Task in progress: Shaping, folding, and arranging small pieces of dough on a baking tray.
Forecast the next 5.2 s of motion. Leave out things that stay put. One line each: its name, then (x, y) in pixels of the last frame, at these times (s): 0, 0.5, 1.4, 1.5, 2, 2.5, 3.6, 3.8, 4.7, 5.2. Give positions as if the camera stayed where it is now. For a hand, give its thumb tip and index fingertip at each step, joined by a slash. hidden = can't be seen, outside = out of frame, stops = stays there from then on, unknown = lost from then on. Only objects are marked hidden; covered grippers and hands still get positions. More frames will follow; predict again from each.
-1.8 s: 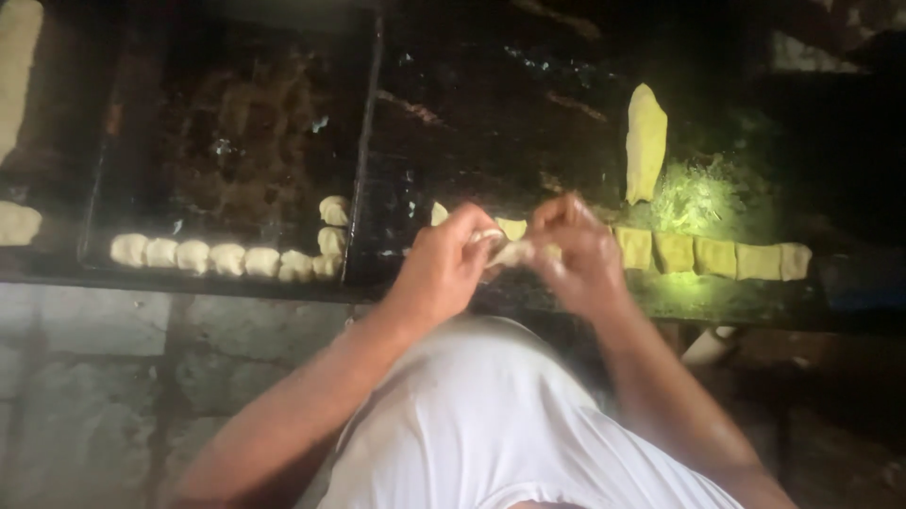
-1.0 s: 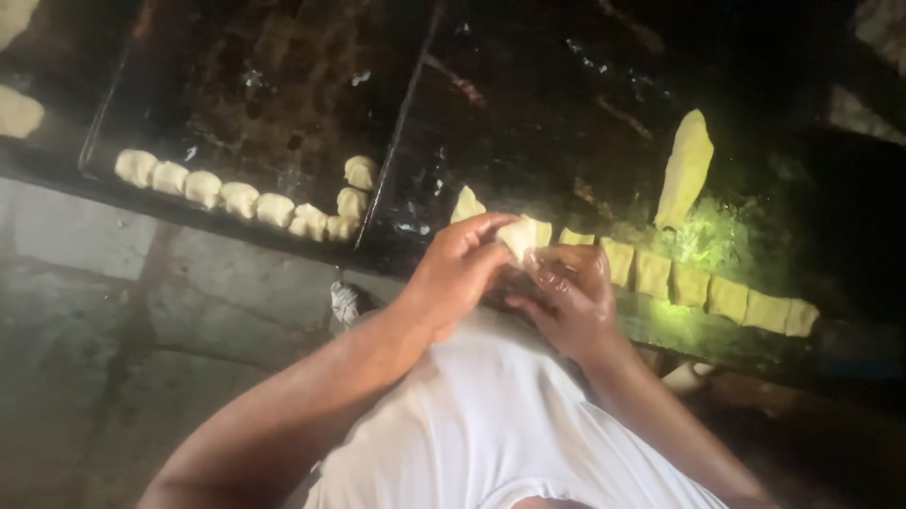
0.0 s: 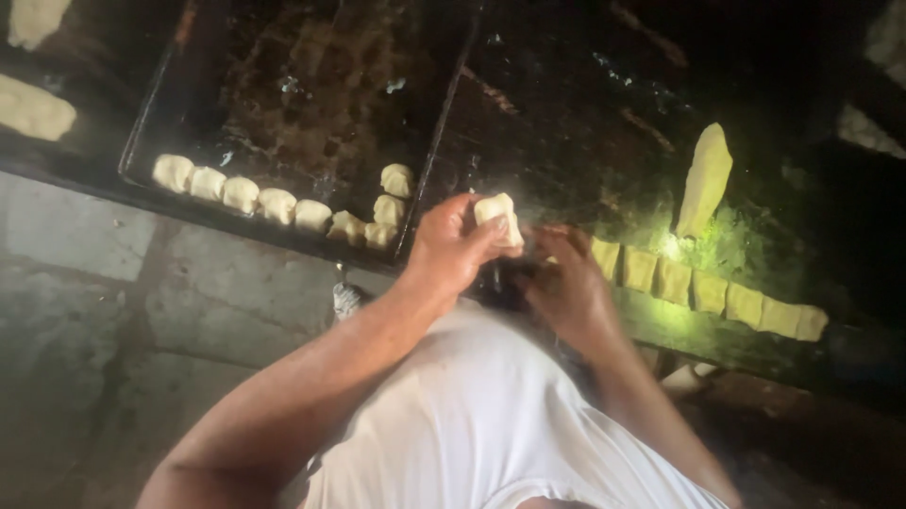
small dough piece: (498, 219) (486, 224) (445, 168) (461, 164) (486, 147) (459, 140) (482, 145) stops
small dough piece: (558, 232) (558, 232) (558, 232) (558, 232) (558, 232) (558, 232) (550, 183) (551, 196) (575, 222) (569, 240)
left hand: (502, 221)/(503, 206) (491, 237)/(496, 213) (441, 186)/(449, 178) (466, 193)/(472, 189) (468, 163)/(473, 141) (435, 139)/(441, 131) (555, 197)/(550, 167) (545, 206)/(546, 188) (568, 235)/(571, 234) (572, 226)/(579, 205)
right hand: (526, 285)/(528, 231) (518, 240)/(517, 233) (547, 184)/(530, 170) (580, 206)/(566, 189) (638, 264)/(632, 251) (644, 253)/(638, 242) (534, 266)/(546, 235) (539, 260)/(542, 237) (580, 221)/(585, 211) (573, 268)/(582, 259)

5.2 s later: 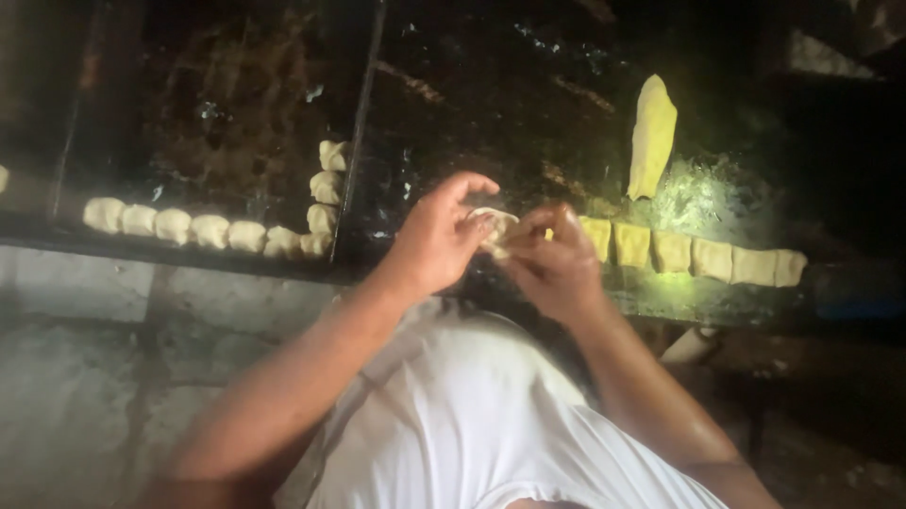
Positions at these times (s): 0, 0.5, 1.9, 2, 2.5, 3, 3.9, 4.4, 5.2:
small dough piece: (495, 230) (500, 232) (401, 146) (404, 142) (414, 134) (352, 122) stops
small dough piece: (596, 238) (596, 238) (596, 238) (596, 238) (596, 238) (492, 244) (434, 209) (481, 221) (485, 232)
irregular dough scrap: (425, 228) (425, 228) (425, 228) (425, 228) (425, 228) (425, 228) (457, 229) hidden hidden
left hand: (491, 217)/(495, 194) (498, 255)/(492, 212) (372, 158)/(371, 137) (398, 150)/(402, 138) (413, 121)/(414, 119) (486, 256)/(488, 233) (431, 219)/(444, 206) (481, 234)/(492, 233) (485, 252)/(465, 248)
right hand: (511, 257)/(516, 246) (505, 229)/(507, 213) (464, 135)/(450, 117) (504, 151)/(491, 138) (650, 217)/(643, 198) (527, 251)/(523, 241) (519, 231)/(512, 221) (500, 231)/(508, 219) (511, 236)/(517, 221)

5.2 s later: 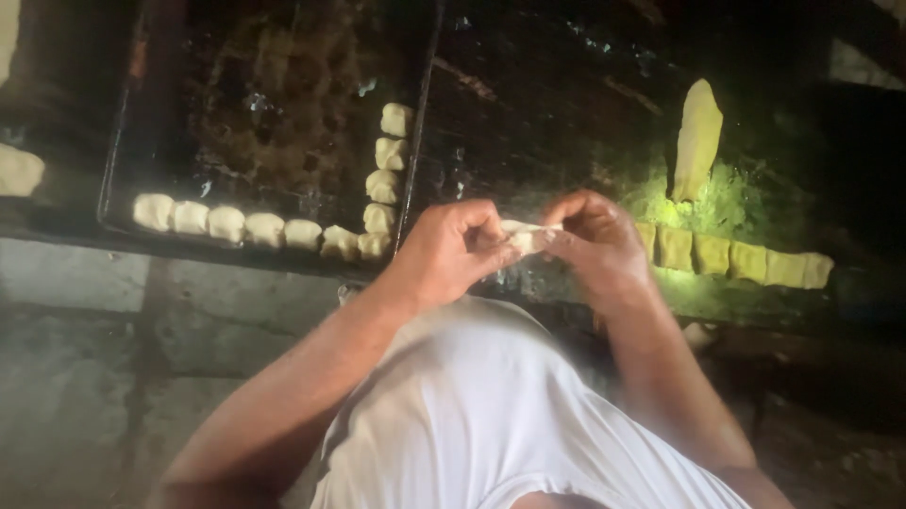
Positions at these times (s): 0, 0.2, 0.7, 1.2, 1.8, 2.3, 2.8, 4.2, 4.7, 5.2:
small dough piece: (522, 235) (526, 250) (503, 225) (500, 224) (490, 223) (505, 224) (472, 102) (422, 85) (413, 80) (403, 75)
small dough piece: (644, 242) (644, 242) (644, 242) (644, 242) (644, 242) (644, 242) (644, 242) (644, 242) (674, 236) (581, 210)
left hand: (519, 255)/(498, 250) (510, 254)/(490, 259) (494, 244)/(475, 232) (504, 236)/(516, 214) (484, 225)/(448, 164) (362, 175)/(352, 138) (437, 145)/(430, 116) (425, 82)/(425, 68) (437, 68)/(433, 53) (551, 228)/(559, 214)
right hand: (542, 239)/(549, 224) (565, 262)/(571, 249) (518, 236)/(515, 212) (519, 266)/(521, 234) (502, 227)/(496, 202) (510, 232)/(516, 209) (495, 124)/(492, 98) (650, 247)/(644, 235) (677, 241)/(683, 213) (635, 224)/(627, 217)

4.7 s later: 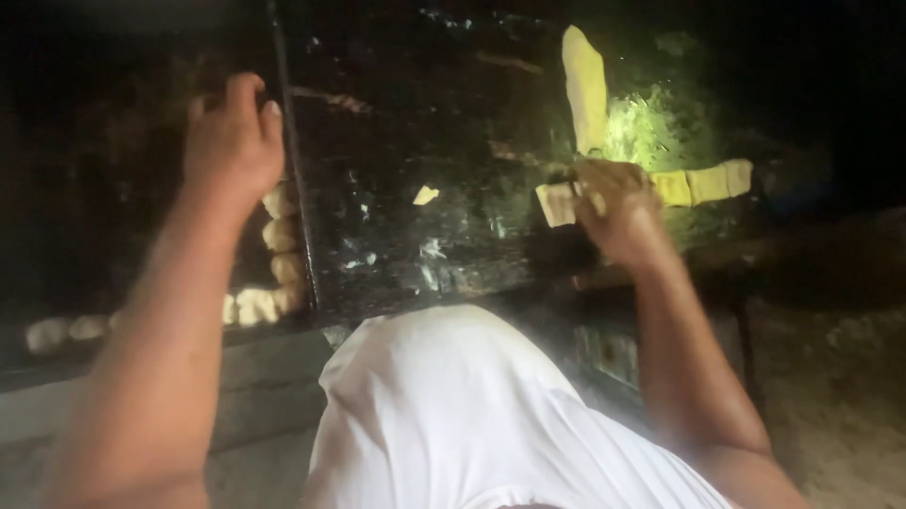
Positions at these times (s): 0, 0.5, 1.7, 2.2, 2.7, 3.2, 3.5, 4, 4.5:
small dough piece: (253, 135) (234, 137) stops
small dough piece: (558, 204) (451, 212) (395, 236) (415, 243) (407, 257) (384, 249) (363, 243) (361, 263) (385, 241)
left hand: (277, 112)/(269, 97) (448, 230)/(455, 212) (428, 236)/(441, 230) (418, 238)/(424, 234) (438, 263)/(363, 164) (414, 252)/(426, 223) (392, 233)/(386, 206) (293, 233)/(234, 173) (231, 246)/(206, 209)
right hand: (581, 196)/(576, 167) (532, 195)/(523, 191) (439, 216)/(448, 197) (458, 214)/(463, 210) (450, 212)/(425, 201) (443, 258)/(434, 240) (432, 254)/(431, 254) (383, 235)/(379, 218) (404, 243)/(395, 207)

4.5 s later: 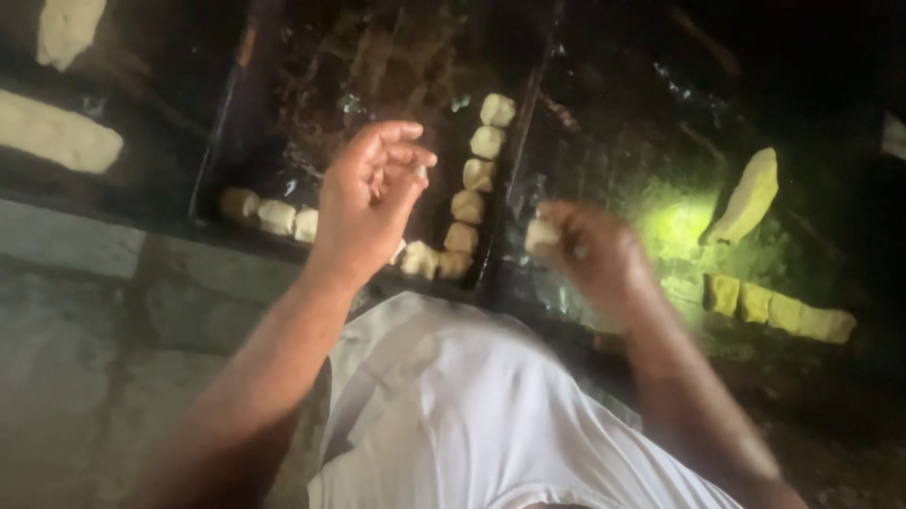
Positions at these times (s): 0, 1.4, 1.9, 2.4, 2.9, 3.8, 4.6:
small dough piece: (542, 233) hidden (494, 48) stops
small dough piece: (693, 277) (693, 277) (588, 275) (517, 196) (559, 229) (588, 256) (576, 230)
long tapered dough strip: (747, 197) (747, 197) (747, 197) (742, 159) (717, 204) stops
left hand: (418, 174)/(417, 133) (466, 50)/(477, 31) (574, 259)/(576, 235) (516, 212)/(523, 167) (544, 233)/(557, 218) (577, 240)/(581, 231) (569, 248)/(586, 219)
right hand: (539, 242)/(544, 207) (754, 290)/(752, 272) (618, 287)/(619, 275) (695, 201)/(697, 187) (575, 247)/(571, 232) (588, 260)/(591, 251) (585, 272)/(597, 256)

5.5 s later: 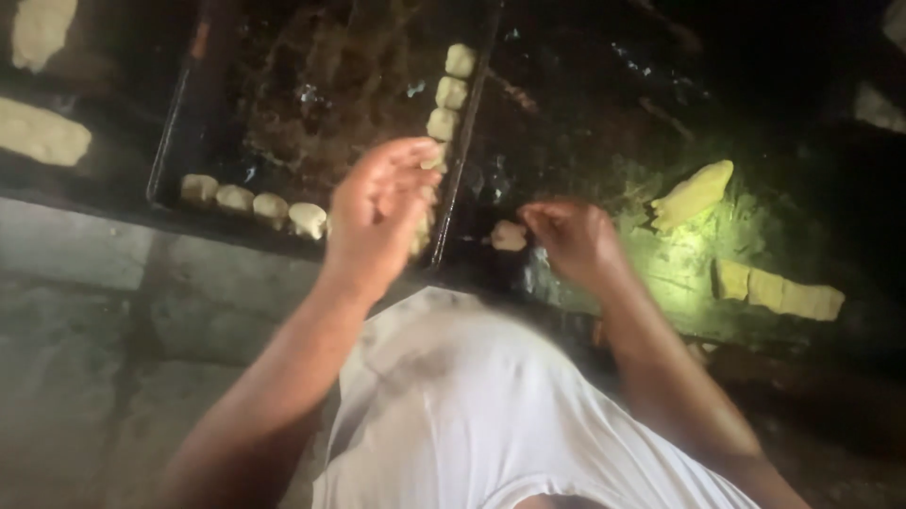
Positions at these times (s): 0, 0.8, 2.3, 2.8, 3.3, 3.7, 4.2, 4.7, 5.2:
small dough piece: (508, 235) (495, 22) stops
small dough piece: (732, 280) (732, 280) (751, 284) (560, 213) (529, 203) (556, 216) (561, 225) (594, 235) (578, 221)
long tapered dough strip: (692, 195) (692, 195) (692, 195) (712, 177) (720, 185) stops
left hand: (422, 197)/(424, 146) (430, 131)/(428, 103) (554, 110)/(553, 98) (522, 223)/(530, 208) (515, 221)/(516, 181) (551, 242)/(559, 217) (537, 220)/(546, 213) (562, 249)/(547, 241) (559, 241)/(575, 210)
right hand: (526, 226)/(524, 221) (555, 95)/(552, 88) (744, 291)/(758, 279) (638, 225)/(642, 220) (584, 285)/(575, 284) (568, 222)/(574, 193) (548, 256)/(550, 235) (583, 235)/(574, 226) (560, 265)/(576, 247)

